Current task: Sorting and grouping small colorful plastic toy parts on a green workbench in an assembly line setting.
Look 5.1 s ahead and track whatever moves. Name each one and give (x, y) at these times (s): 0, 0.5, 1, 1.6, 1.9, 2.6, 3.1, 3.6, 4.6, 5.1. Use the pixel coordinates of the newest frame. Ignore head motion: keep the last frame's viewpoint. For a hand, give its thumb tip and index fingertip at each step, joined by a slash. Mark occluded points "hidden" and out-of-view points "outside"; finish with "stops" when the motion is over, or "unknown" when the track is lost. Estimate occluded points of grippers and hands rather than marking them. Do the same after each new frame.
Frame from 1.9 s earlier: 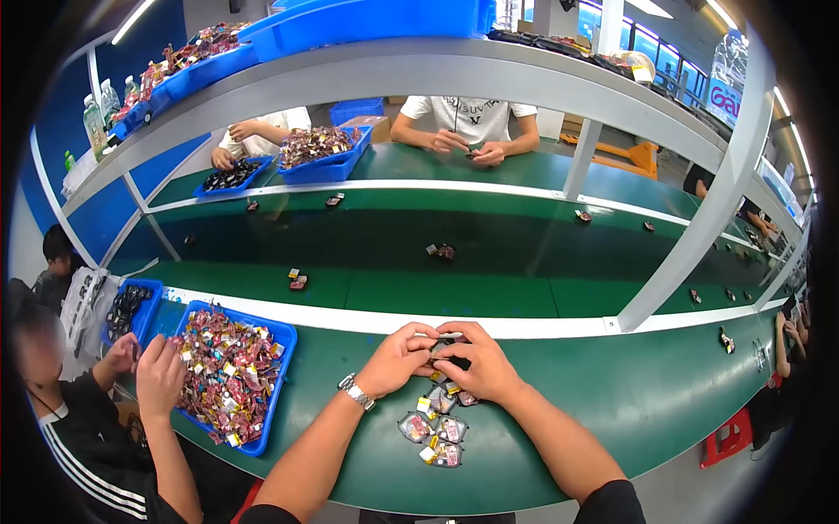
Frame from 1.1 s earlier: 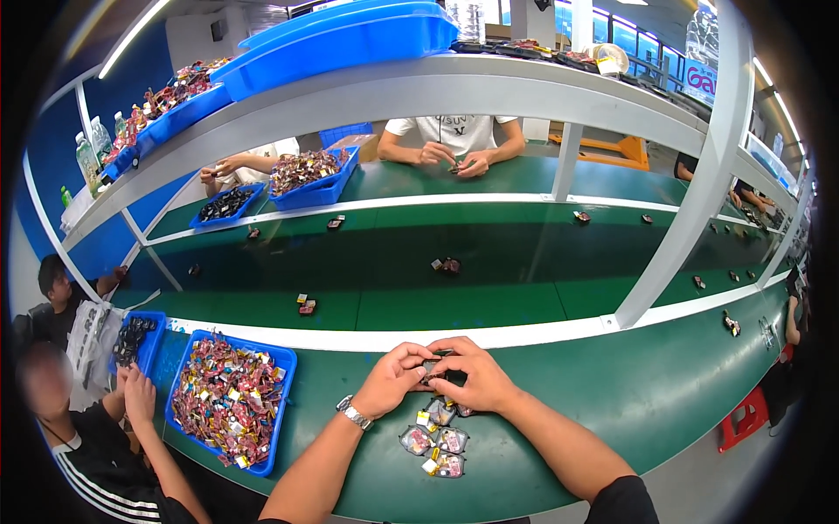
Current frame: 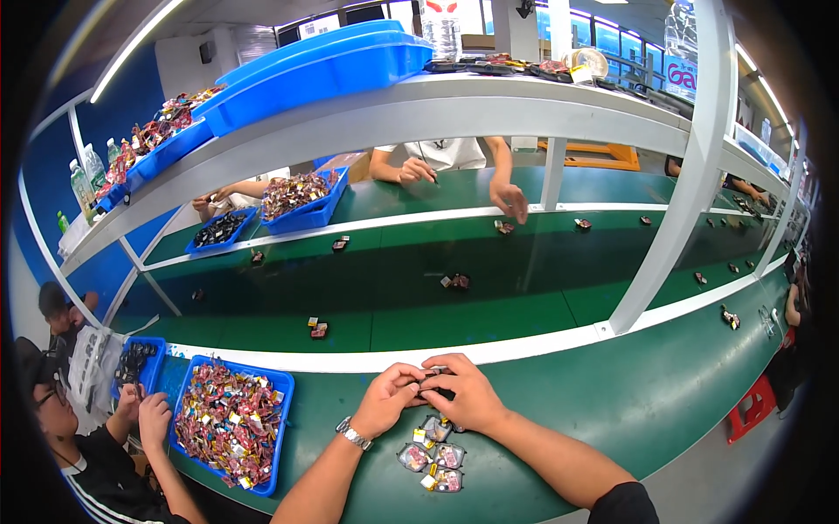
black plastic shell with circuit board and battery: (434, 381) (430, 382) (434, 381) (427, 378) (419, 379) (421, 382) (425, 381) (492, 330) (565, 300) (565, 300)
black plastic shell with circuit board and battery: (459, 282) (459, 282) (459, 282) (459, 282) (459, 282) (459, 282) (459, 282) (459, 282) (426, 404) (423, 390)
left hand: (416, 387)/(422, 376) (414, 383)/(421, 372) (411, 381)/(415, 367) (411, 377)/(415, 363) (413, 378)/(416, 364) (414, 378)/(420, 365) (417, 377)/(421, 364) (407, 367)/(410, 349) (427, 378)/(446, 379) (420, 381)/(431, 368)
right hand: (428, 395)/(425, 386) (428, 395)/(421, 382) (428, 392)/(422, 381) (431, 386)/(425, 375) (429, 389)/(424, 378) (438, 385)/(432, 379) (436, 383)/(430, 375) (486, 326)/(487, 314) (455, 404)/(435, 366) (444, 394)/(439, 380)

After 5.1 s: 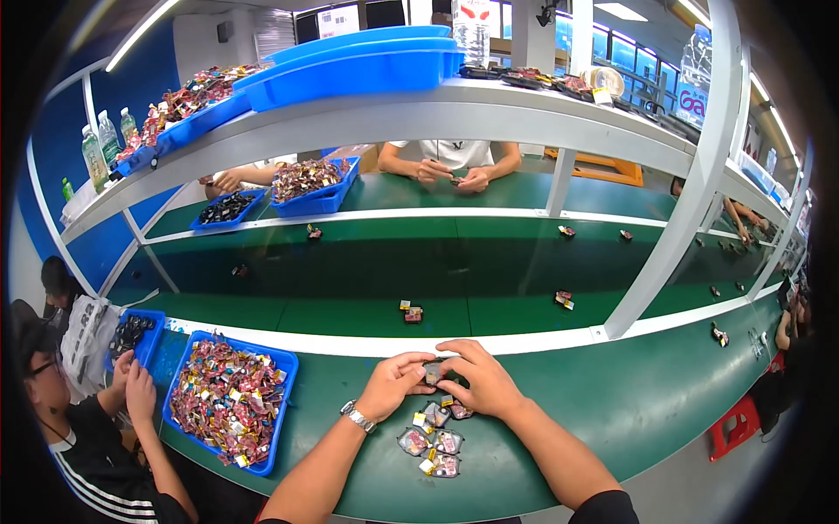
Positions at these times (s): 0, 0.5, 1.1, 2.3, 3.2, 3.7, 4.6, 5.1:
black plastic shell with circuit board and battery: (435, 372) (449, 368) (460, 368) (461, 366) (463, 361) (453, 363) (461, 365) (519, 318)
black plastic shell with circuit board and battery: (413, 313) (413, 313) (413, 313) (413, 313) (413, 313) (413, 313) (413, 313) (480, 313)
left hand: (422, 369)/(434, 357) (424, 379)/(434, 360) (422, 374)/(432, 362) (419, 370)/(427, 361) (418, 369)/(426, 357) (420, 369)/(431, 358) (422, 372)/(431, 360) (413, 364)/(416, 346)
right hand: (446, 382)/(442, 368) (438, 385)/(438, 379) (437, 383)/(436, 377) (433, 383)/(426, 372) (436, 378)/(433, 366) (436, 378)/(435, 368) (438, 378)/(437, 367) (497, 319)/(500, 311)

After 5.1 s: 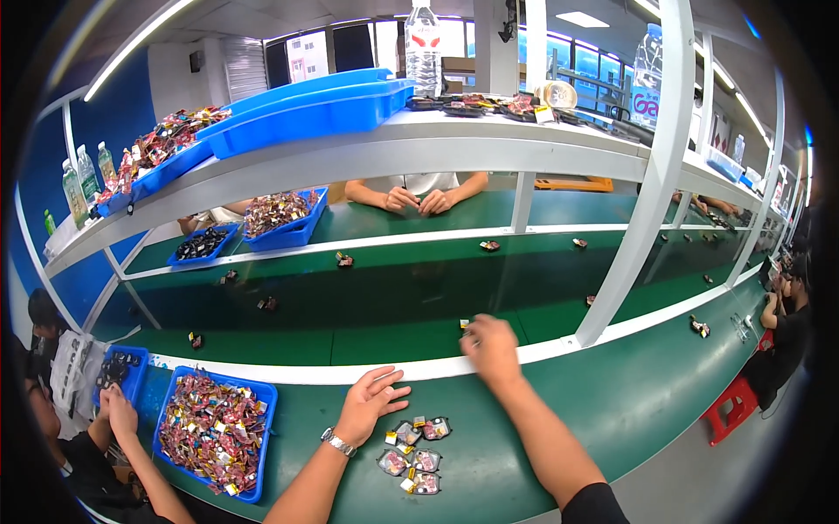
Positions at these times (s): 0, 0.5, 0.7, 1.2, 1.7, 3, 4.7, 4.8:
black plastic shell with circuit board and battery: (477, 338) (517, 328) stops
black plastic shell with circuit board and battery: (476, 329) (483, 330) (446, 349) (396, 402) (402, 398) (417, 397) (411, 392) (412, 391)
left hand: (390, 388)/(392, 370) (397, 386)/(403, 376) (394, 383)/(403, 376) (402, 389)/(415, 379) (404, 395)/(413, 381) stops
right hand: (470, 339)/(472, 331) (478, 336)/(498, 318) (462, 353)/(469, 336) (434, 399)/(417, 384) (422, 407)/(417, 399) (414, 405)/(408, 395) (414, 400)/(413, 390) (414, 399)/(415, 391)

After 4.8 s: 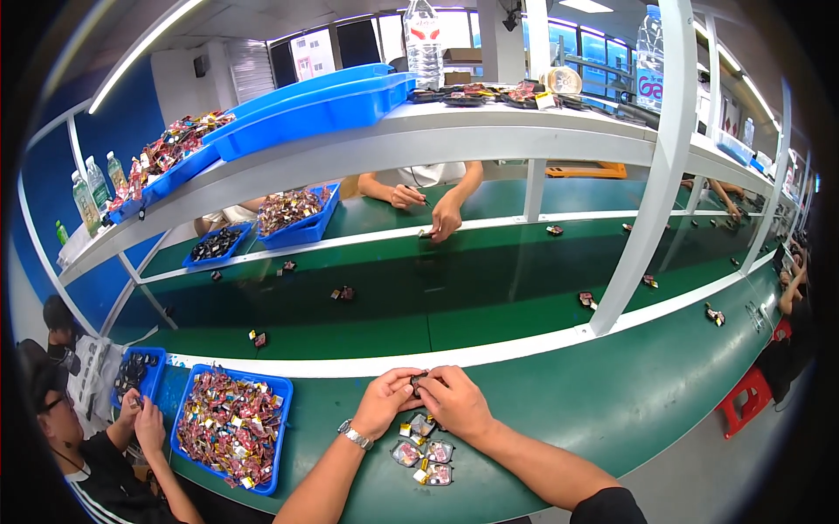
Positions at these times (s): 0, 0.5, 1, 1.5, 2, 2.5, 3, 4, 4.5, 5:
black plastic shell with circuit board and battery: (418, 383) (416, 386) (422, 386) (371, 377) (453, 311) (527, 302) stops
black plastic shell with circuit board and battery: (447, 420) (447, 420) (447, 420) (447, 420) (447, 420) (447, 420) (431, 376) (422, 382) stops
left hand: (411, 386)/(419, 373) (411, 386)/(420, 373) (413, 386)/(420, 373) (404, 376)/(407, 360) (402, 371)/(408, 357) (401, 375)/(408, 364) (415, 381)/(421, 365) (413, 384)/(422, 367) (419, 395)/(427, 375) (415, 388)/(424, 375)
right hand: (424, 391)/(425, 383) (424, 391)/(423, 383) (426, 388)/(423, 380) (412, 388)/(409, 369) (463, 312)/(468, 302) (448, 378)/(448, 348) (435, 392)/(447, 350) (432, 391)/(426, 383) (432, 397)/(429, 391) (426, 396)/(424, 388)

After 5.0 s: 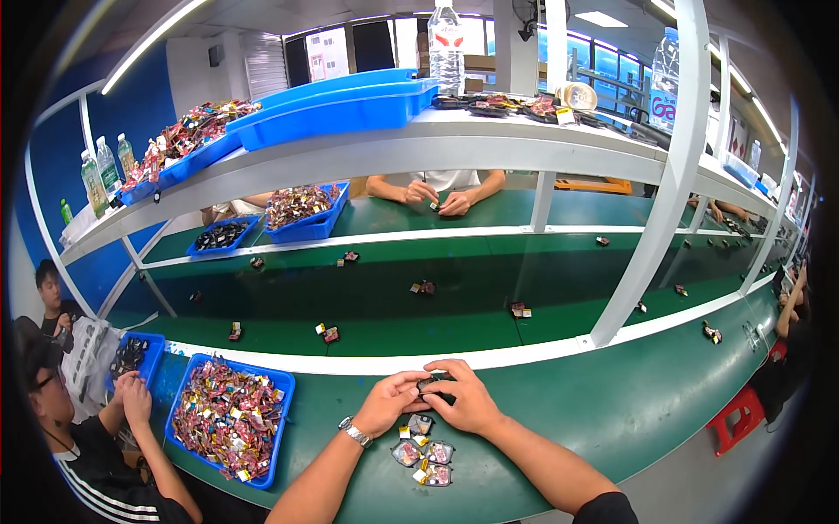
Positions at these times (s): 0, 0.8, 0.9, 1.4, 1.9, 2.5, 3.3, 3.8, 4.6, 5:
black plastic shell with circuit board and battery: (431, 386) (432, 384) (431, 384) (431, 385) (433, 382) (424, 383) (426, 388) (427, 389) (461, 335) (479, 333)
black plastic shell with circuit board and battery: (329, 334) (329, 334) (329, 334) (329, 334) (329, 334) (329, 334) (329, 334) (329, 334) (329, 334) (410, 332)
left hand: (418, 389)/(427, 377) (417, 390)/(426, 378) (414, 388)/(425, 377) (413, 387)/(421, 377) (414, 385)/(422, 375) (414, 385)/(423, 372) (416, 387)/(426, 376) (417, 387)/(426, 376) (389, 372)/(394, 361) (394, 372)/(398, 364)
right hand: (429, 397)/(427, 389) (426, 398)/(423, 389) (427, 398)/(423, 388) (427, 397)/(421, 387) (426, 397)/(420, 386) (429, 394)/(426, 385) (436, 394)/(431, 389) (433, 393)/(429, 386) (461, 336)/(468, 318) (410, 342)/(428, 319)

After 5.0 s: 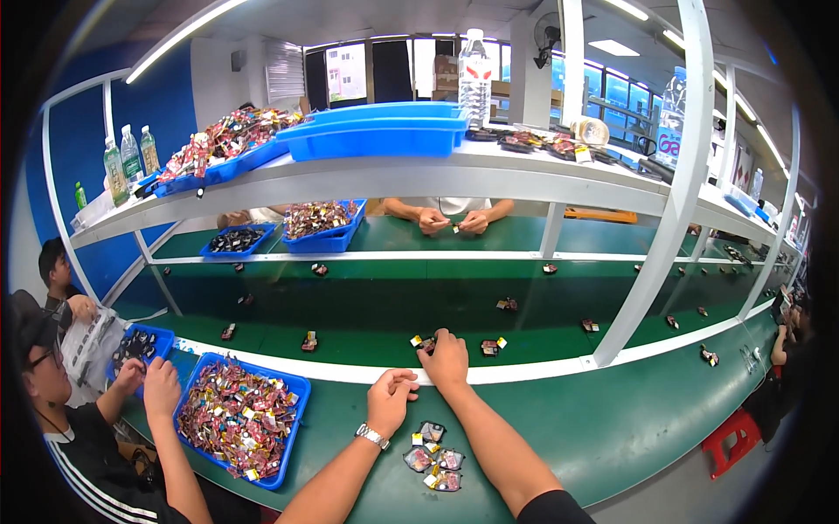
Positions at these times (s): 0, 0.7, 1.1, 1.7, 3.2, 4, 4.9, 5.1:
black plastic shell with circuit board and battery: (427, 345) (426, 382) (411, 374) (427, 372) (449, 377) (458, 375) (467, 378) (466, 377)
black plastic shell with circuit board and battery: (507, 304) (507, 304) (522, 303) (473, 409) (473, 430) stops
left hand: (406, 384)/(410, 376) (409, 387)/(417, 378) (410, 389)/(418, 376) (414, 387)/(424, 371) (423, 402)/(428, 383) (420, 394)/(426, 383) stops
right hand: (420, 357)/(438, 336) (483, 329)/(488, 308) (520, 316)/(531, 295) (485, 425)/(478, 398) (434, 402)/(432, 396) (430, 403)/(427, 396) stops

